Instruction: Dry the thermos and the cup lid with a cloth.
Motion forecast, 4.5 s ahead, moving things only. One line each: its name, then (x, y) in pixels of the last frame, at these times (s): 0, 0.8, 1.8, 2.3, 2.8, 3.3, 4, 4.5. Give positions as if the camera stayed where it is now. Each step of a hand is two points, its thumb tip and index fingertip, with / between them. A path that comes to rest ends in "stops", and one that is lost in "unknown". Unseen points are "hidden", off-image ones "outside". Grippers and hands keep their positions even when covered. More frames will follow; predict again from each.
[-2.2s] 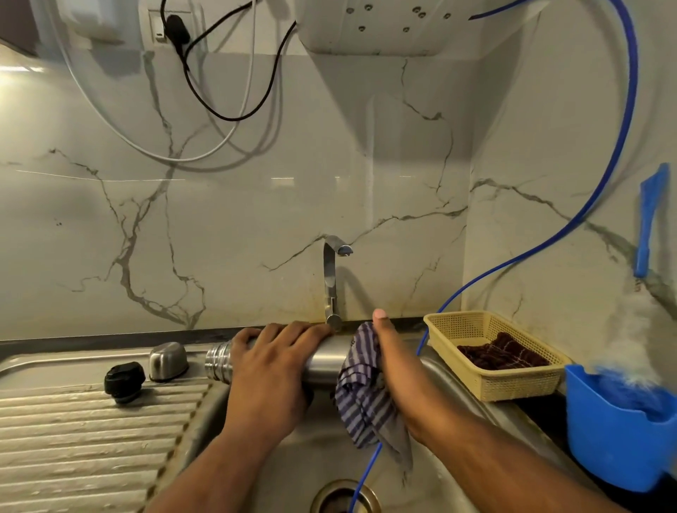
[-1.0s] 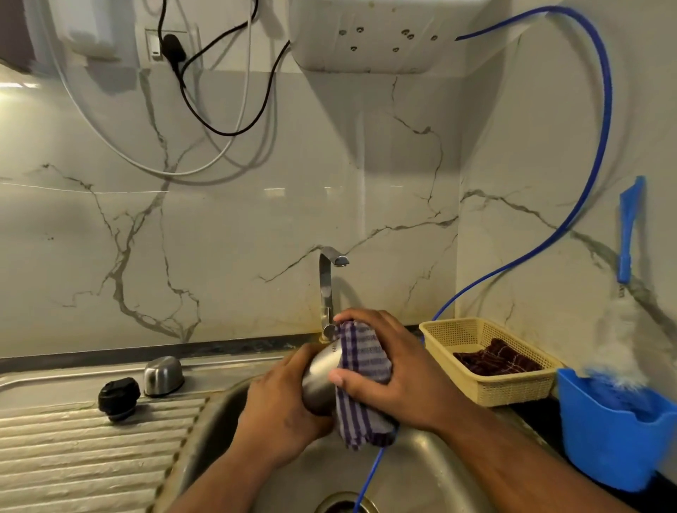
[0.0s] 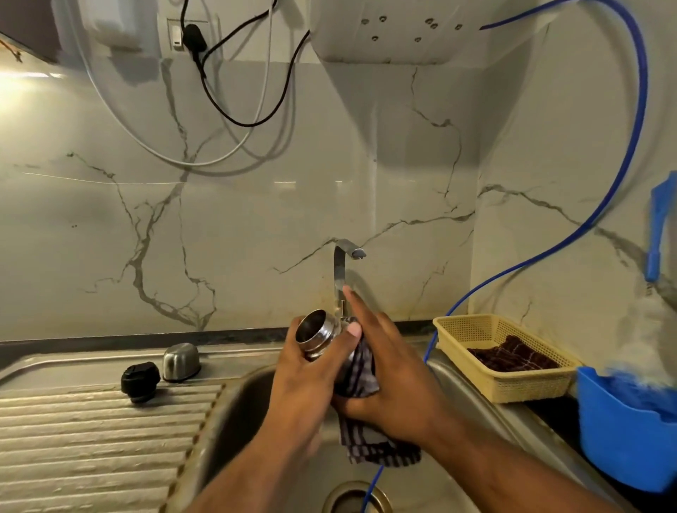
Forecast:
stainless steel thermos: (330, 347) (385, 381) (396, 378) (398, 330) (402, 351) (399, 368) (381, 343) (353, 335)
purple striped cloth: (365, 393) (435, 357) (435, 344) (397, 362) (434, 343) (429, 350) (391, 371) (392, 364)
left hand: (364, 330)/(345, 316) (376, 483)/(376, 434) (392, 381)/(371, 380) (397, 406)/(357, 341) (413, 419)/(368, 368) (409, 420)/(374, 364) (397, 408)/(365, 360) (362, 380)/(329, 348)
right hand: (328, 400)/(354, 287) (424, 294)/(410, 268) (437, 289)/(433, 297) (401, 304)/(389, 316) (430, 282)/(427, 291) (427, 290)/(430, 298) (374, 314)/(382, 317) (396, 305)/(415, 291)

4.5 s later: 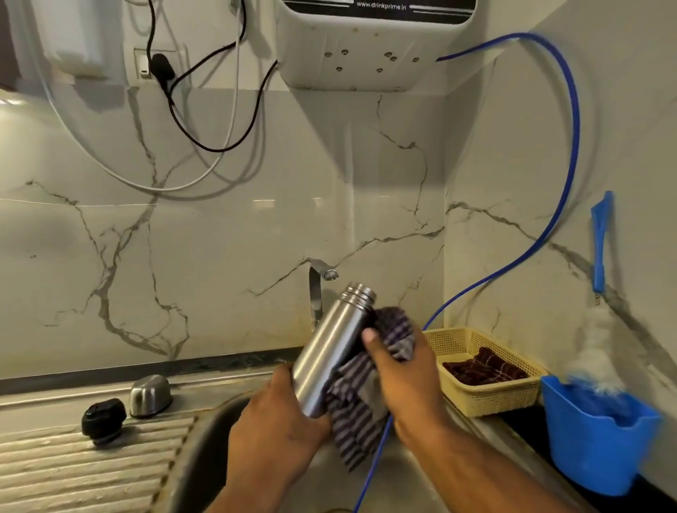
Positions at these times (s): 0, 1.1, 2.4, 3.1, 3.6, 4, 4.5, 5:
stainless steel thermos: (326, 358) (325, 381) (340, 407) (332, 385) (333, 402) (335, 405) (331, 420) (325, 402)
purple striped cloth: (365, 386) (349, 369) (398, 375) (415, 424) (400, 380) (401, 378) (398, 395) (392, 373)
left hand: (336, 404)/(302, 372) (344, 424)/(317, 399) (367, 421)/(345, 384) (336, 427)/(324, 350) (357, 440)/(340, 395) (353, 446)/(353, 418) (348, 443)/(345, 415) (346, 421)/(336, 402)
right hand: (367, 325)/(385, 310) (350, 392)/(315, 346) (409, 301)/(383, 317) (377, 334)/(373, 352) (402, 305)/(397, 302) (405, 297)/(377, 305) (395, 306)/(380, 321) (382, 334)/(374, 315)

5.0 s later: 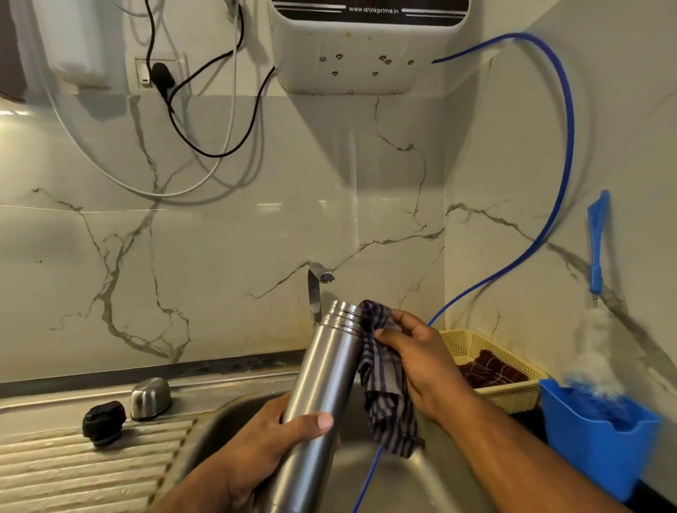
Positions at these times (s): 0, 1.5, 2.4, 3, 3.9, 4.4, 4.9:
stainless steel thermos: (317, 405) (319, 411) (313, 381) (306, 375) (364, 378) (333, 390) (315, 392)
purple striped cloth: (386, 376) (371, 429) (373, 402) (362, 425) (357, 372) (362, 370) (371, 373)
left hand: (336, 424)/(330, 405) (331, 449)/(314, 376) (285, 358)/(267, 355) (251, 348)/(250, 350) (364, 479)/(354, 422) (334, 456)/(332, 380) (320, 448)/(313, 382)
right hand: (376, 337)/(368, 317) (371, 341)/(361, 363) (385, 344)/(372, 369) (361, 339)/(344, 354) (365, 322)/(398, 301) (359, 320)/(379, 303) (361, 327)/(347, 313)

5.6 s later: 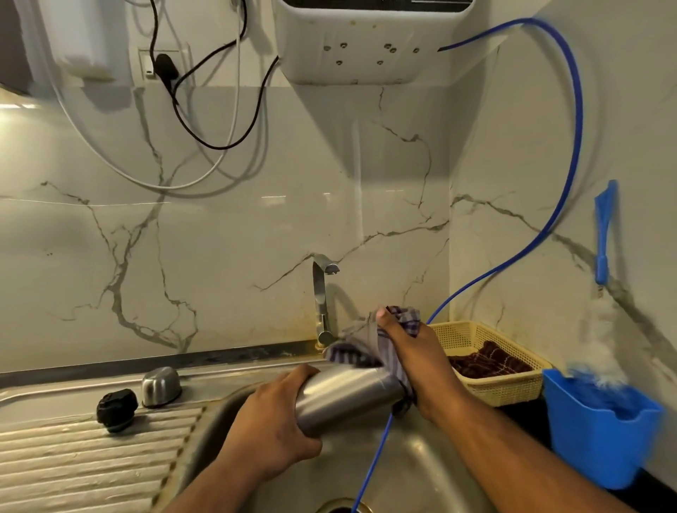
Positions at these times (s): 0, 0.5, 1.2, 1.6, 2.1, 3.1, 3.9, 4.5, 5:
stainless steel thermos: (333, 395) (310, 395) (311, 390) (304, 394) (303, 395) (296, 382) (372, 395) (328, 390) (233, 329)
purple striped cloth: (376, 347) (361, 376) (365, 376) (365, 389) (351, 387) (336, 438) (395, 338) (427, 322) (316, 408)
left hand: (330, 441)/(328, 371) (317, 439)/(315, 379) (333, 421)/(320, 344) (323, 410)/(319, 346) (325, 411)/(315, 350) (269, 326)/(279, 338) (391, 468)/(367, 406) (316, 440)/(309, 367) (241, 345)/(228, 337)
right hand: (371, 306)/(365, 323) (371, 312)/(366, 313) (356, 334)/(366, 332) (351, 339)/(356, 342) (340, 347)/(349, 343) (319, 447)/(319, 325) (388, 308)/(405, 300) (425, 307)/(426, 291) (308, 354)/(319, 360)

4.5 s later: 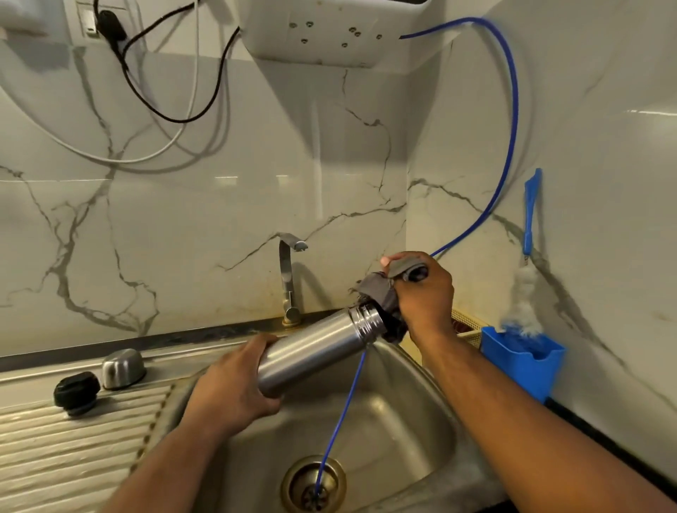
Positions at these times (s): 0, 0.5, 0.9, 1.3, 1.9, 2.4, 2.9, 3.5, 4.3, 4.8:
stainless steel thermos: (301, 354) (203, 302) (160, 312) outside outside stops
purple striped cloth: (389, 291) (290, 371) (274, 399) (260, 408) (265, 409) (273, 403) (268, 399) (317, 375) (307, 400) (320, 370)
steel cup lid: (123, 368) (123, 368) (123, 368) (123, 368) (123, 368) (133, 365) (143, 362) (239, 354) (278, 359) (255, 374)
left hand: (291, 400)/(283, 336) (220, 315)/(200, 312) (201, 336)/(155, 320) outside outside (146, 358)/(132, 335) (146, 360)/(125, 350) (262, 360)/(235, 339) (271, 342)/(285, 354) (246, 358)/(248, 363)
right hand: (387, 278)/(388, 263) (281, 324)/(292, 329) (252, 366)/(261, 361) (238, 375)/(248, 366) (244, 382)/(252, 363) (256, 380)/(263, 362) (259, 380)/(261, 357) (298, 318)/(306, 335) (272, 346)/(275, 358) (311, 354)/(320, 327)

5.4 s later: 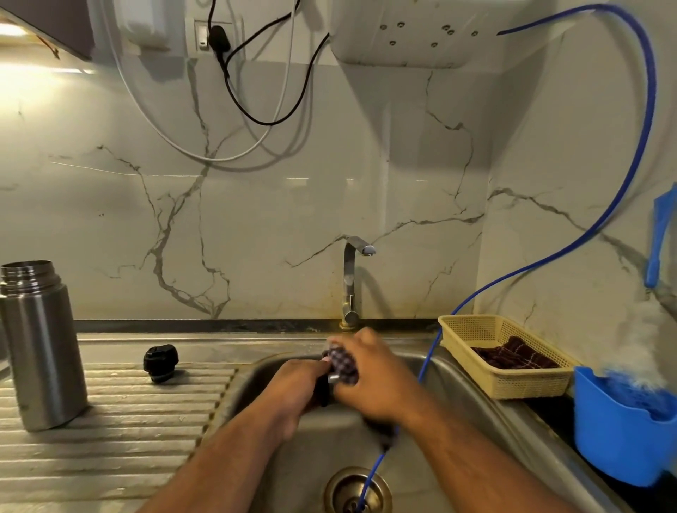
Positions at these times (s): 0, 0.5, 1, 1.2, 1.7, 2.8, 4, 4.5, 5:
purple striped cloth: (349, 376) (344, 391) (385, 373) (369, 364) (393, 360) (369, 373) (360, 357) (389, 355) (360, 374)
steel cup lid: (328, 381) hidden hidden hidden hidden hidden (350, 329) (373, 351) hidden
left hand: (329, 362)/(341, 374) (322, 352)/(344, 362) (379, 365)/(390, 381) (352, 354)/(375, 357) (381, 363)/(397, 369) (352, 337)/(376, 348) (335, 321)/(359, 331) (358, 336)/(375, 346) (348, 341)/(363, 349)
right hand: (329, 387)/(331, 328) (331, 387)/(329, 330) (379, 328)/(358, 353) (363, 333)/(358, 325) (391, 313)/(364, 342) (362, 359)/(360, 322) (348, 360)/(365, 302) (389, 320)/(364, 339) (348, 384)/(350, 321)

